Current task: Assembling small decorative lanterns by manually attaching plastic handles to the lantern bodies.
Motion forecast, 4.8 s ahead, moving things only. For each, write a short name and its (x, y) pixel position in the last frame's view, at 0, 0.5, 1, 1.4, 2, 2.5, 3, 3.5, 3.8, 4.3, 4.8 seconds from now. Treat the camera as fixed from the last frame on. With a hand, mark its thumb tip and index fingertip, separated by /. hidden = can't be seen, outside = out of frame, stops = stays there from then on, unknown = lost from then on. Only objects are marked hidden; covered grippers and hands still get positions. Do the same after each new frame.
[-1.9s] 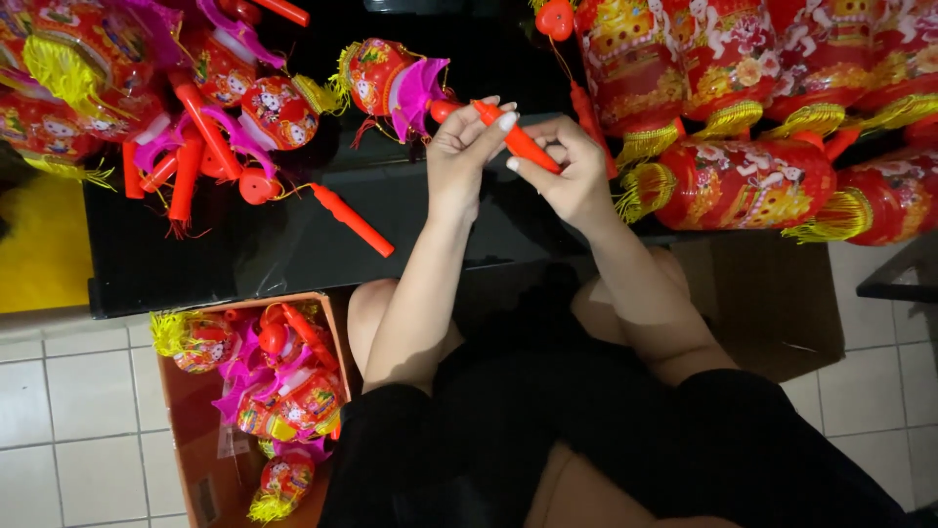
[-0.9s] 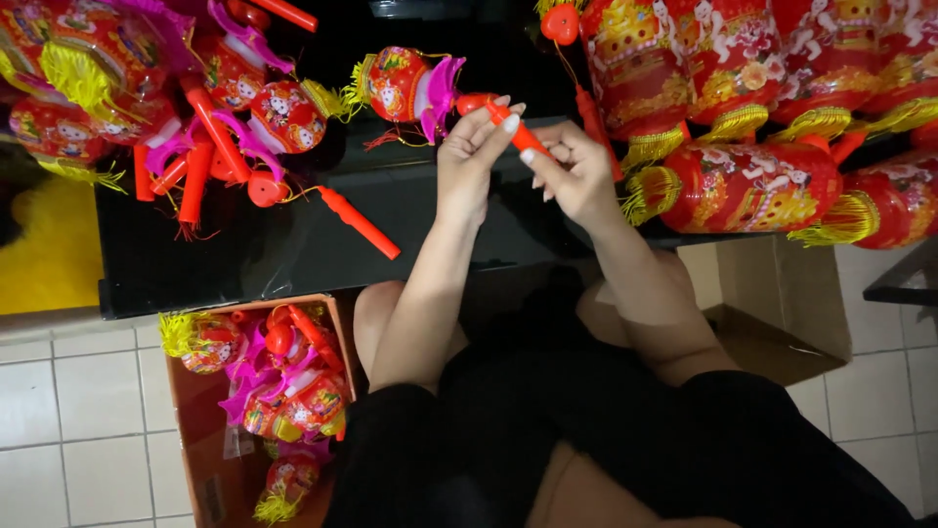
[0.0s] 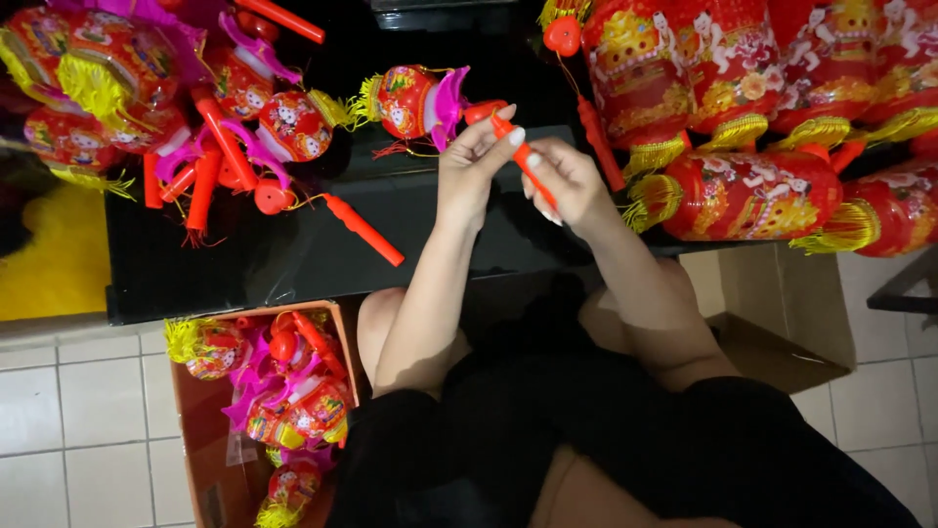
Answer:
red plastic lantern handle: (526, 161) (532, 147) (544, 136) (561, 120) (541, 135) (571, 132) (560, 139) (539, 142) (528, 158) (511, 141) (518, 133)
small red lantern with magenta top: (410, 103) (410, 103) (410, 103) (450, 111) (465, 108) (485, 142) (465, 140) (429, 137) (409, 122) stops
left hand: (523, 134)/(510, 107) (522, 134)/(508, 110) (507, 137)/(489, 116) (483, 159)/(433, 81) (485, 138)/(438, 63) (478, 124)/(467, 118) (488, 128)/(447, 125) (463, 133)/(400, 128) (501, 122)/(505, 120) (471, 109)/(479, 106) (468, 108)/(477, 99)
right hand: (534, 156)/(523, 154) (524, 155)/(533, 146) (531, 157)/(542, 129) (558, 132)/(564, 98) (542, 142)/(540, 151) (576, 118)/(556, 126) (560, 127)/(540, 133) (541, 129)/(523, 137) (534, 153)/(521, 133) (528, 153)/(528, 162) (538, 142)/(545, 140)

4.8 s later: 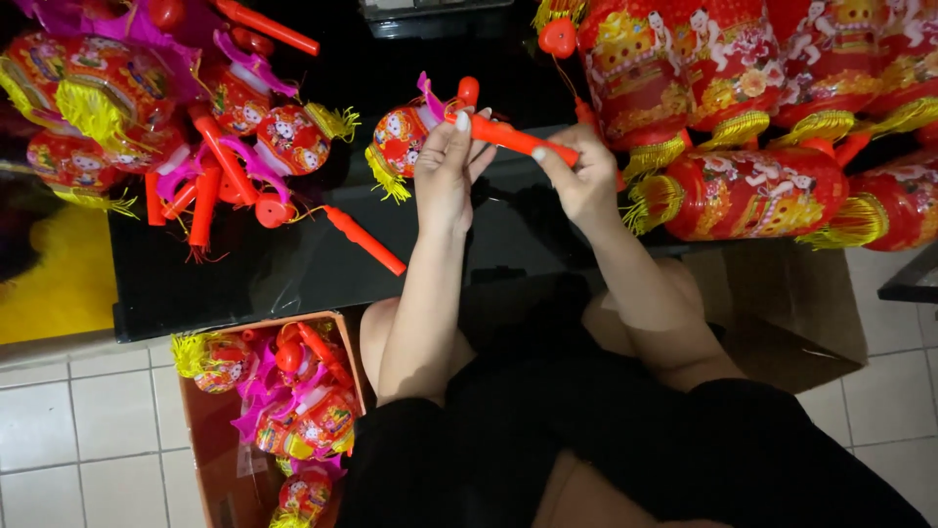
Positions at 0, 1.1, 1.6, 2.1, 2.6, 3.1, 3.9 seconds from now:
left hand: (464, 118)/(473, 108) (463, 118)/(472, 111) (466, 118)/(474, 111) (463, 124)/(472, 117) (467, 124)/(472, 117) (482, 135)/(475, 121) (482, 136)/(474, 119)

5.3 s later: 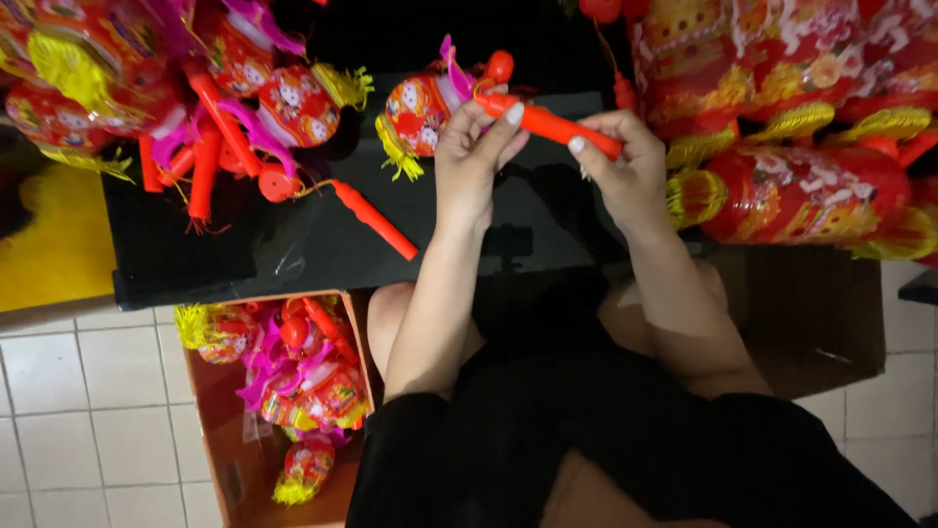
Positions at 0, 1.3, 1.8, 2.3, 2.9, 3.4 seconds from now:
right hand: (574, 139)/(581, 130) (575, 139)/(581, 125) (574, 139)/(581, 125) (575, 148)/(583, 126) (579, 147)/(587, 122) (599, 125)/(586, 142)

